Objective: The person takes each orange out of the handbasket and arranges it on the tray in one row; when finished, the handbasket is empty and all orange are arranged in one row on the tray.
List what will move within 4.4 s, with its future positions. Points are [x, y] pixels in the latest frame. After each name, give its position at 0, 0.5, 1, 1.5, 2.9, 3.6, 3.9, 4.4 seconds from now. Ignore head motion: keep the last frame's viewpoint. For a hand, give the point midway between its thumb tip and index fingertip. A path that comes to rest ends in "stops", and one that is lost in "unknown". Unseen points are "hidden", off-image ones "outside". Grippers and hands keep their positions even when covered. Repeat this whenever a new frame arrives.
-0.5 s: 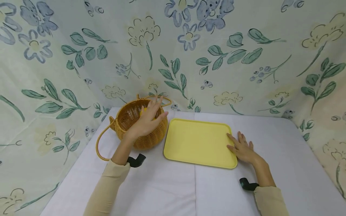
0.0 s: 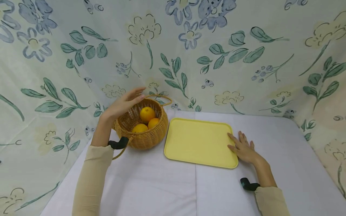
left hand: [147, 92] [146, 98] [149, 105] [152, 111] stops

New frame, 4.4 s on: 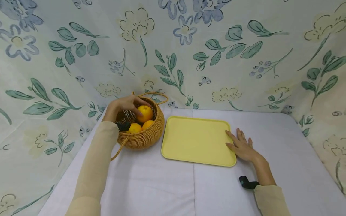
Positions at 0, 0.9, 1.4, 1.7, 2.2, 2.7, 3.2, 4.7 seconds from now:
orange: [144, 113] [143, 101] [168, 97] [183, 99] [186, 110] [179, 116] stops
left hand: [149, 110] [146, 96] [172, 93] [188, 94] [191, 106] [186, 112] stops

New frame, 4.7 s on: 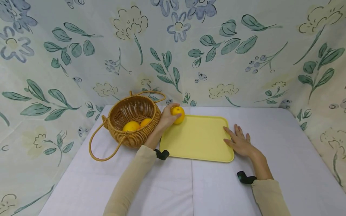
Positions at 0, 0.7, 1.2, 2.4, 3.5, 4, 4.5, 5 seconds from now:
orange: [146, 123] [146, 123] [146, 123] [146, 123] [146, 123] [144, 122] [144, 116] [143, 116]
left hand: [183, 110] [179, 96] [164, 82] [144, 109] [148, 122] [148, 122] [146, 114] [147, 115]

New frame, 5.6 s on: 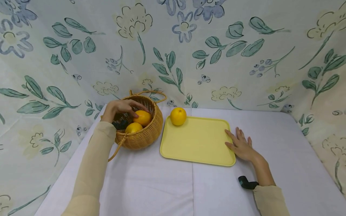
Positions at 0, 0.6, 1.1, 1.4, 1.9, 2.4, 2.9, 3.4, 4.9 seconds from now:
orange: [142, 118] [141, 118] [140, 117] [140, 117] [139, 116] [141, 112] [141, 108] [147, 101] [205, 115]
left hand: [146, 115] [146, 115] [147, 116] [147, 115] [146, 113] [148, 109] [146, 104] [150, 97] [211, 112]

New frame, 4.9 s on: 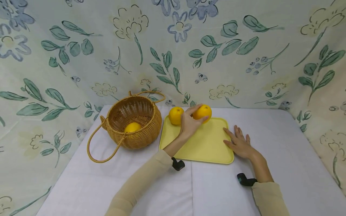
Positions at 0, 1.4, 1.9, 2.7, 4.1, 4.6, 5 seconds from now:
orange: [202, 114] [198, 117] [197, 116] [194, 117] stops
left hand: [208, 110] [204, 115] [202, 114] [199, 112] [197, 112] [197, 112] [196, 105]

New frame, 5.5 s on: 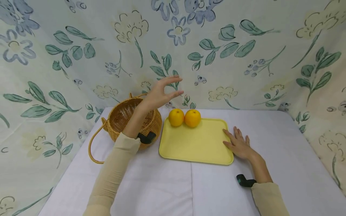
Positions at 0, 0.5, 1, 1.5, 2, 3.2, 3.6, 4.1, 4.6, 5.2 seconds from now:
orange: [134, 129] [134, 129] [134, 129] [134, 129] [134, 129] [138, 121] stops
left hand: [184, 86] [153, 77] [140, 109] [141, 120] [140, 129] [143, 116] [145, 116] [146, 115] [145, 117] [144, 119]

